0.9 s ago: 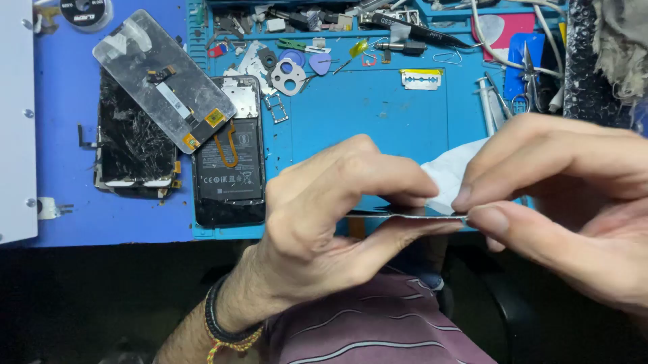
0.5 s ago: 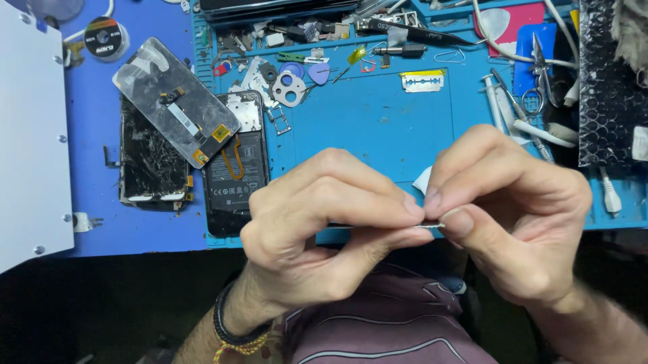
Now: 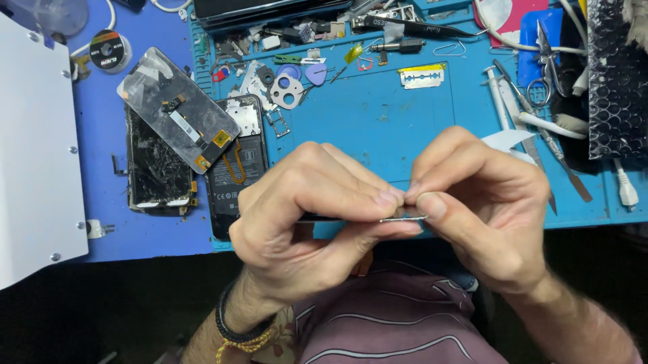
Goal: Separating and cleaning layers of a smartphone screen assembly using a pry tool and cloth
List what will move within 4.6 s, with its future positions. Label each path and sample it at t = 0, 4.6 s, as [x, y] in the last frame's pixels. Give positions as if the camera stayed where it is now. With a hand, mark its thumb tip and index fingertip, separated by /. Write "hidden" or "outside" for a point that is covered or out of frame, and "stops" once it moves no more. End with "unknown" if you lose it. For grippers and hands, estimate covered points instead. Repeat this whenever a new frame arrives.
thin black phone screen panel with flex cable: [339, 218] [386, 236]
left hand: [419, 225]/[381, 210] [380, 262]/[396, 239]
right hand: [429, 198]/[421, 194] [470, 238]/[468, 220]

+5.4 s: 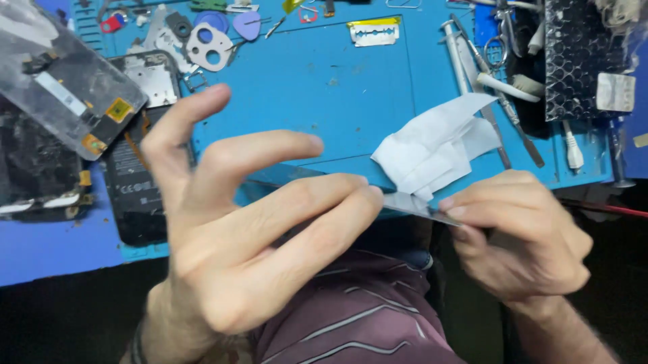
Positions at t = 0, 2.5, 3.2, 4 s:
thin black phone screen panel with flex cable: [354, 197] [319, 190] [317, 182] [333, 189]
left hand: [354, 196]/[370, 199] [403, 212]/[381, 200] [406, 214]/[369, 211] [366, 220]/[332, 192]

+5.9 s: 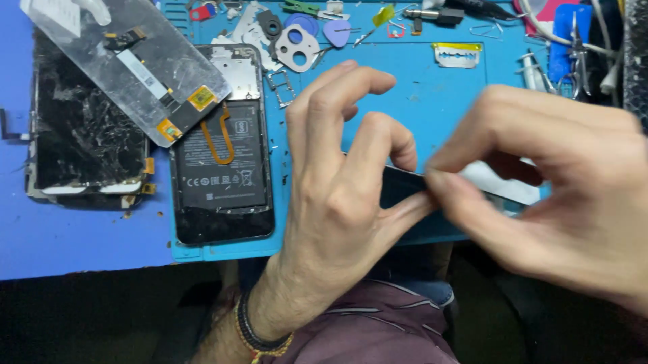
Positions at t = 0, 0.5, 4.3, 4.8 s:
thin black phone screen panel with flex cable: [417, 185] [427, 191] [484, 195] [491, 168]
left hand: [456, 166]/[398, 165] [463, 228]/[405, 138] [471, 196]/[424, 93] [505, 270]/[420, 106]

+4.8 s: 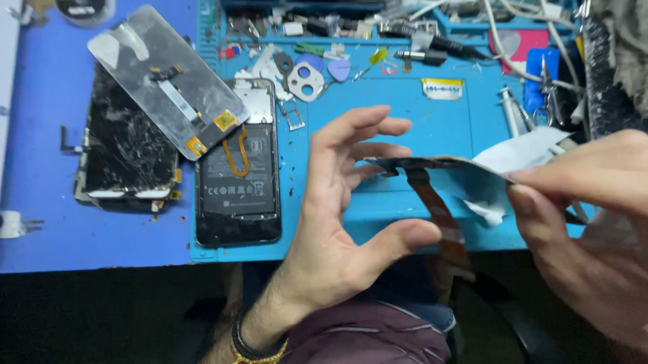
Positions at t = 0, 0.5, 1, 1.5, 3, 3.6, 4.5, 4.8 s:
thin black phone screen panel with flex cable: [451, 172] [480, 174] [453, 159] [456, 149] [528, 161] [524, 165] [521, 164] [527, 174]
left hand: [434, 234]/[380, 117] [534, 154]/[465, 60] [532, 160]/[469, 133] [522, 160]/[453, 122] [624, 176]/[600, 154] [623, 183]/[600, 156] [617, 178]/[595, 154] [627, 189]/[610, 162]
right hand: [523, 189]/[517, 174] [515, 196]/[532, 196] [493, 189]/[500, 183] [552, 177]/[535, 174] outside/[643, 178] outside/[634, 180] [638, 172]/[632, 180] outside/[646, 186]

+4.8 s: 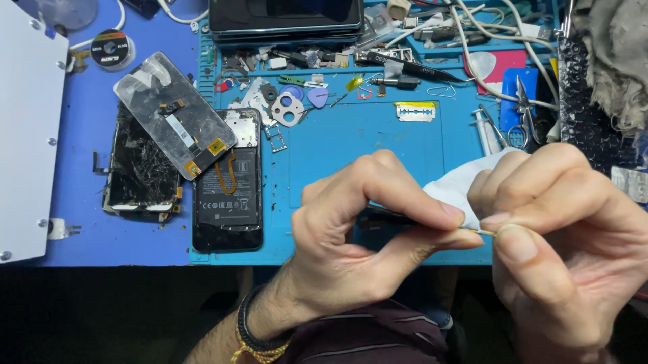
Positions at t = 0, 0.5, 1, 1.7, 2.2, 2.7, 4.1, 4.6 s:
thin black phone screen panel with flex cable: [405, 219] [403, 222] [393, 222] [406, 235] stops
white cleaning cloth: [461, 185] [461, 185] [461, 185] [461, 185] [486, 180] [518, 228] [488, 220] [522, 208]
left hand: [475, 238]/[448, 218] [469, 246]/[438, 221] [465, 249]/[435, 220] [464, 243]/[434, 218] [465, 248]/[438, 225] [470, 243]/[461, 224] [464, 243]/[453, 226] [461, 246]/[448, 228]
right hand: [512, 236]/[508, 233] [505, 240]/[502, 233] [560, 215]/[519, 194] [621, 183]/outside [447, 205]/[452, 188] [526, 327]/[549, 259] [498, 276]/[509, 241] [564, 197]/[591, 178]

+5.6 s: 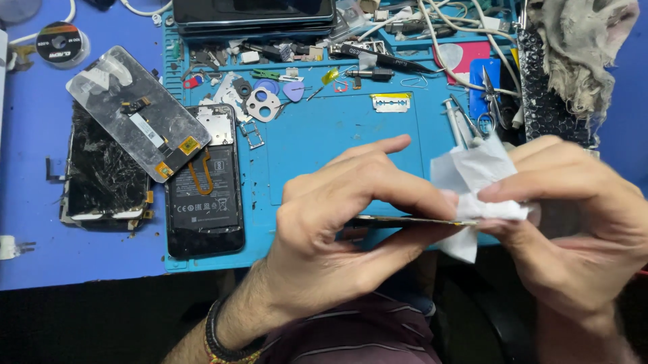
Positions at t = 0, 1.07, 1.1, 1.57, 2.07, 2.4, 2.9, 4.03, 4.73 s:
thin black phone screen panel with flex cable: [395, 220] [362, 219] [364, 220] [374, 226] [377, 230] [376, 233] [370, 229] [366, 225] [368, 234]
white cleaning cloth: [476, 195] [430, 151] stops
flat metal pry tool: [471, 123] [471, 123] [498, 169] [516, 186] [539, 272] [538, 214] [526, 228] [546, 228] [514, 231]
left hand: [451, 231]/[445, 211] [414, 236]/[372, 162] [415, 242]/[377, 163] [450, 235]/[416, 204] [449, 241]/[429, 221] [440, 239]/[427, 225] [427, 233]/[405, 218] [429, 220]/[403, 216] [430, 234]/[404, 222]
right hand: [489, 215]/[495, 192] [508, 173]/[510, 172] [508, 173]/[510, 175] [531, 198]/[517, 175] [607, 270]/[569, 268] [569, 230]/[531, 189] [607, 256]/[528, 203] [556, 220]/[498, 215] [586, 248]/[523, 208]

